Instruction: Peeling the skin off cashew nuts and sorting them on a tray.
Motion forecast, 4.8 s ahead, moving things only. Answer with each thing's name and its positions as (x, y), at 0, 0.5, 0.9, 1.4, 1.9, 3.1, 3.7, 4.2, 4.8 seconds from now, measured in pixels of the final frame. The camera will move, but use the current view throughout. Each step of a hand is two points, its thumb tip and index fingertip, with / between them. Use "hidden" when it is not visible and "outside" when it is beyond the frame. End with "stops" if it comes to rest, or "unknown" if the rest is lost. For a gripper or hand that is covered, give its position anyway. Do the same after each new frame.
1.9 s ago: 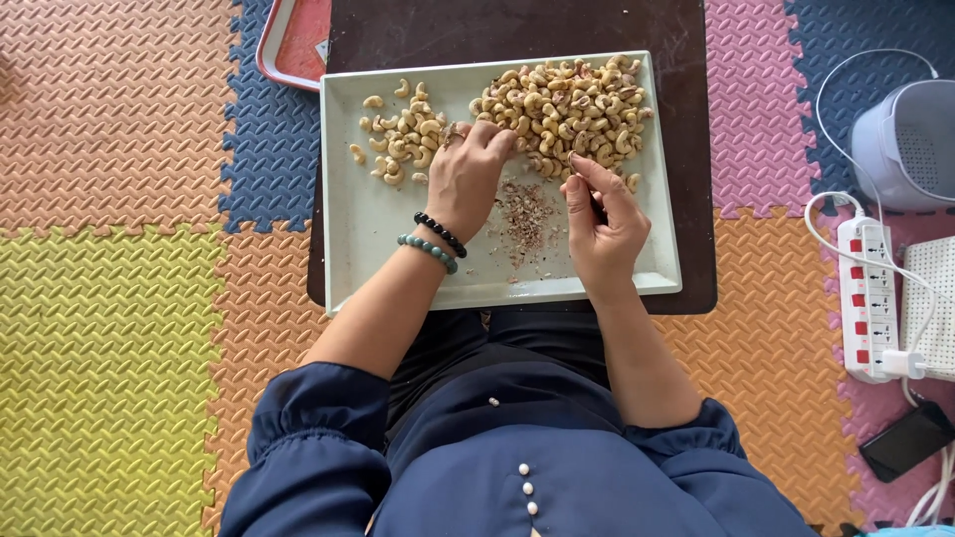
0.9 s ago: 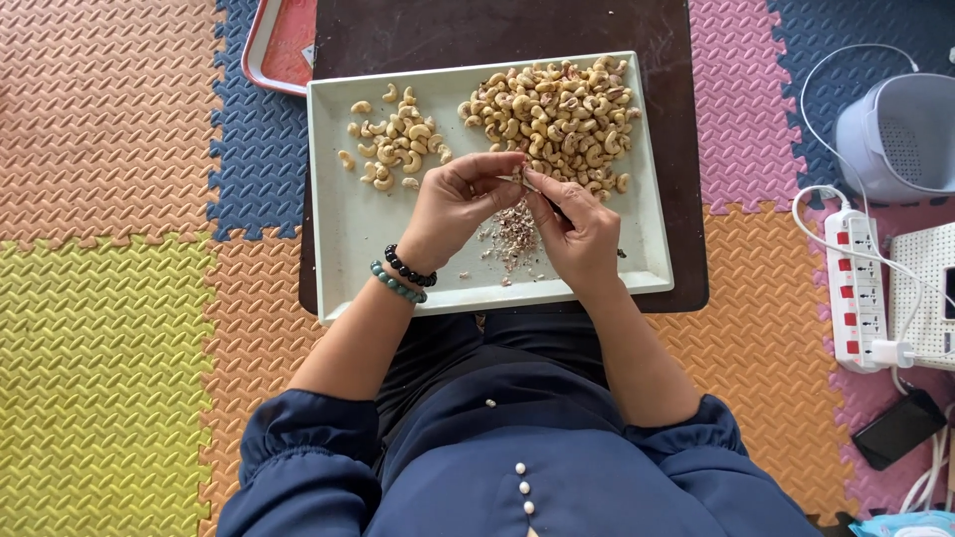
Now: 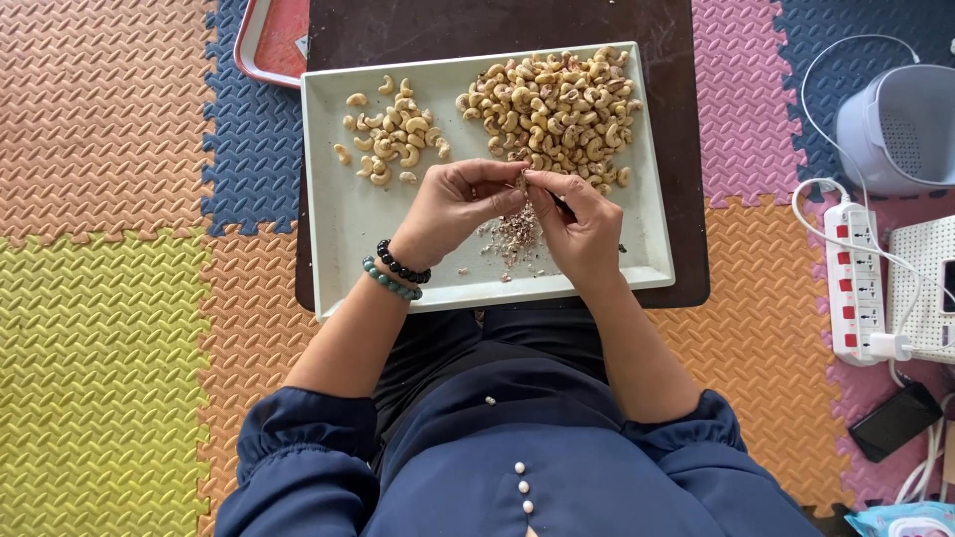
left hand: (519, 197)/(517, 169) (518, 185)/(516, 158) (520, 189)/(518, 160) (519, 191)/(519, 164) (517, 187)/(519, 157) (514, 185)/(518, 163) (513, 190)/(517, 166) (516, 191)/(512, 150) (512, 196)/(514, 155)

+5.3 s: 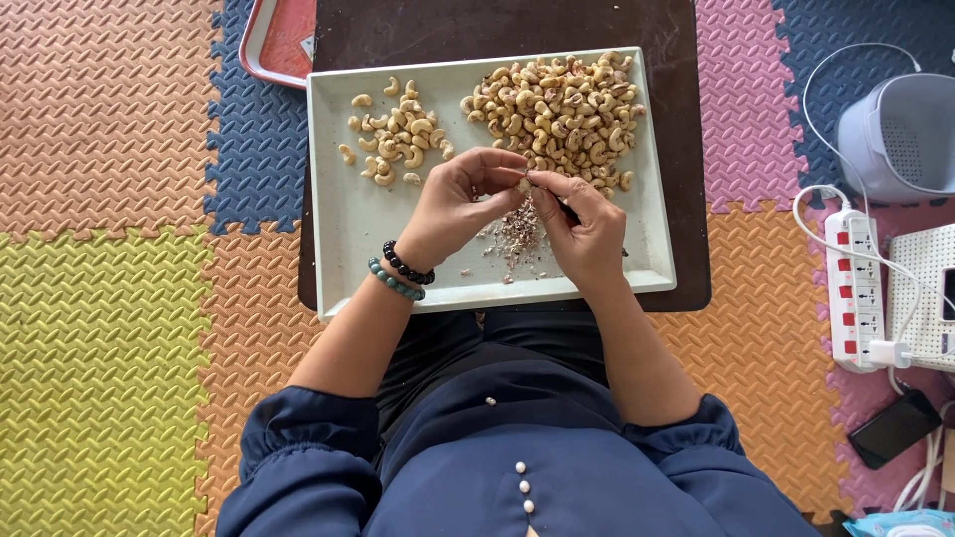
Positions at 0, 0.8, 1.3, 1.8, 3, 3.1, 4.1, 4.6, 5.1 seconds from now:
left hand: (520, 195)/(520, 158) (521, 196)/(518, 162) (520, 197)/(517, 167) (520, 197)/(517, 178) (517, 203)/(511, 169) (519, 204)/(512, 172) (520, 200)/(515, 171) (524, 200)/(517, 172) (525, 197)/(520, 165)

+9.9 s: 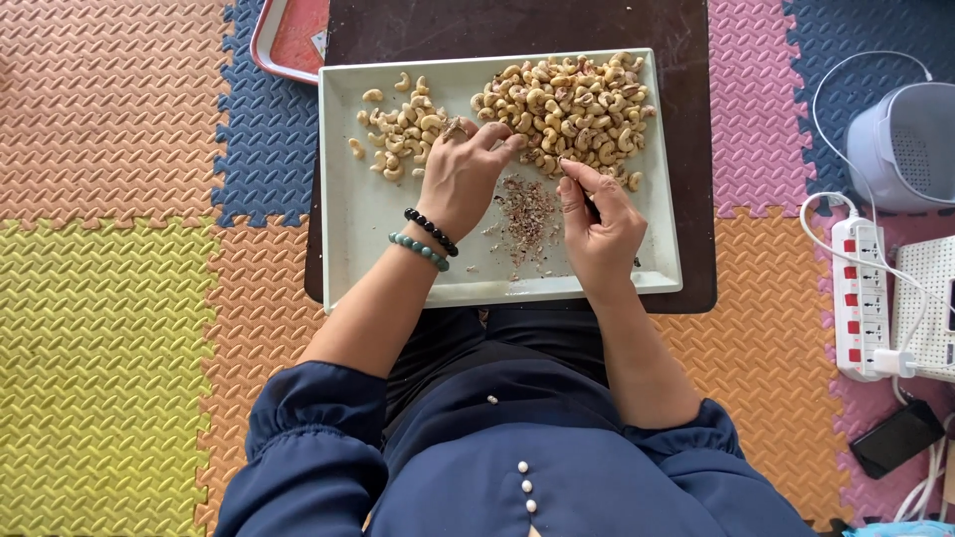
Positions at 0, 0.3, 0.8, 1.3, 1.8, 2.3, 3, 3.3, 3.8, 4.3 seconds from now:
small black-handled peeling knife: (591, 207) (592, 205) (578, 208) stops
cashew nut: (518, 143) (512, 155) (540, 169) (537, 169) stops
left hand: (500, 150)/(517, 142) (509, 162)/(507, 157) (536, 186)/(534, 155) (534, 187)/(532, 155) (532, 186)/(531, 159) (535, 182)/(530, 156) (533, 190)/(529, 156) stops
right hand: (567, 178)/(563, 164) (568, 179)/(573, 152) (549, 188)/(550, 168) (541, 188)/(544, 169) (546, 182)/(543, 172) (544, 186)/(541, 176) (543, 191)/(543, 172) (538, 195)/(540, 172) (539, 191)/(542, 173) (547, 187)/(543, 172)

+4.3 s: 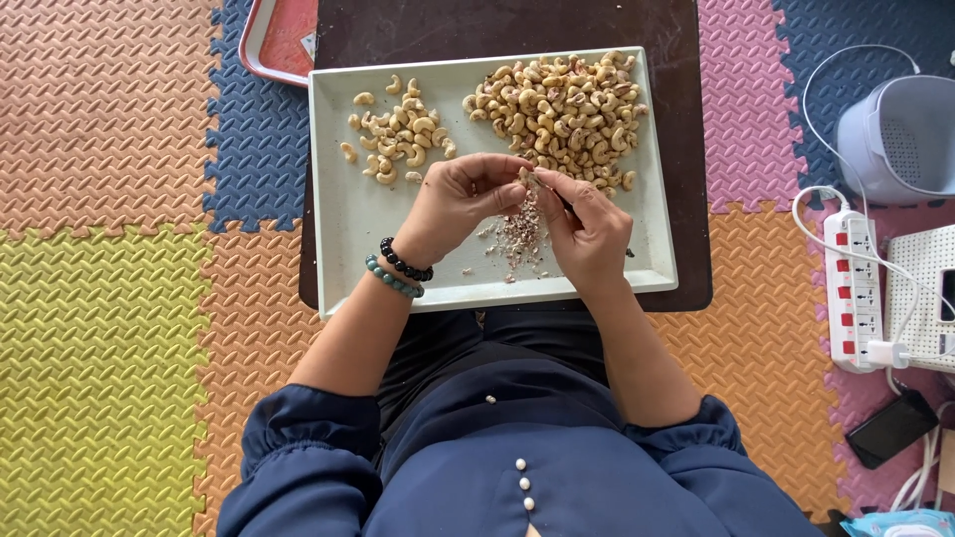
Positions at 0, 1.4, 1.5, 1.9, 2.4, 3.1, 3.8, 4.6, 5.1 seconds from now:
left hand: (522, 190)/(521, 166) (511, 176)/(516, 154) (508, 173)/(515, 153) (515, 181)/(520, 163) (517, 177)/(522, 161) (512, 175)/(518, 160) (512, 164)/(518, 154) (521, 178)/(525, 164) (524, 185)/(524, 171)

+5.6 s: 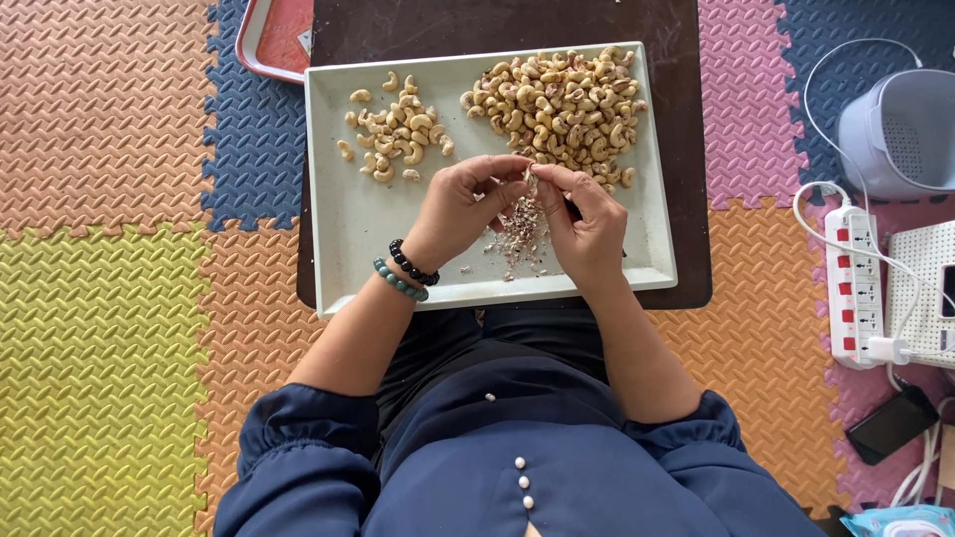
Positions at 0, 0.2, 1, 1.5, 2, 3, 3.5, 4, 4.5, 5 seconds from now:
cashew nut: (530, 176) (528, 168) (526, 169) (530, 171) (525, 170) (527, 173) (529, 176) (407, 99) hidden hidden
left hand: (524, 186)/(525, 163) (522, 181)/(522, 158) (522, 185)/(518, 162) (526, 183)/(526, 155) (519, 180)/(521, 157) (523, 189)/(521, 167) (525, 191)/(523, 170) (416, 112)/(404, 87) (473, 124)/(477, 101) (495, 135)/(506, 117)
right hand: (542, 180)/(534, 170) (546, 182)/(544, 164) (541, 186)/(532, 172) (543, 183)/(537, 171) (541, 185)/(536, 164) (537, 185)/(532, 171) (539, 183)/(536, 172) (559, 177)/(563, 157) stops

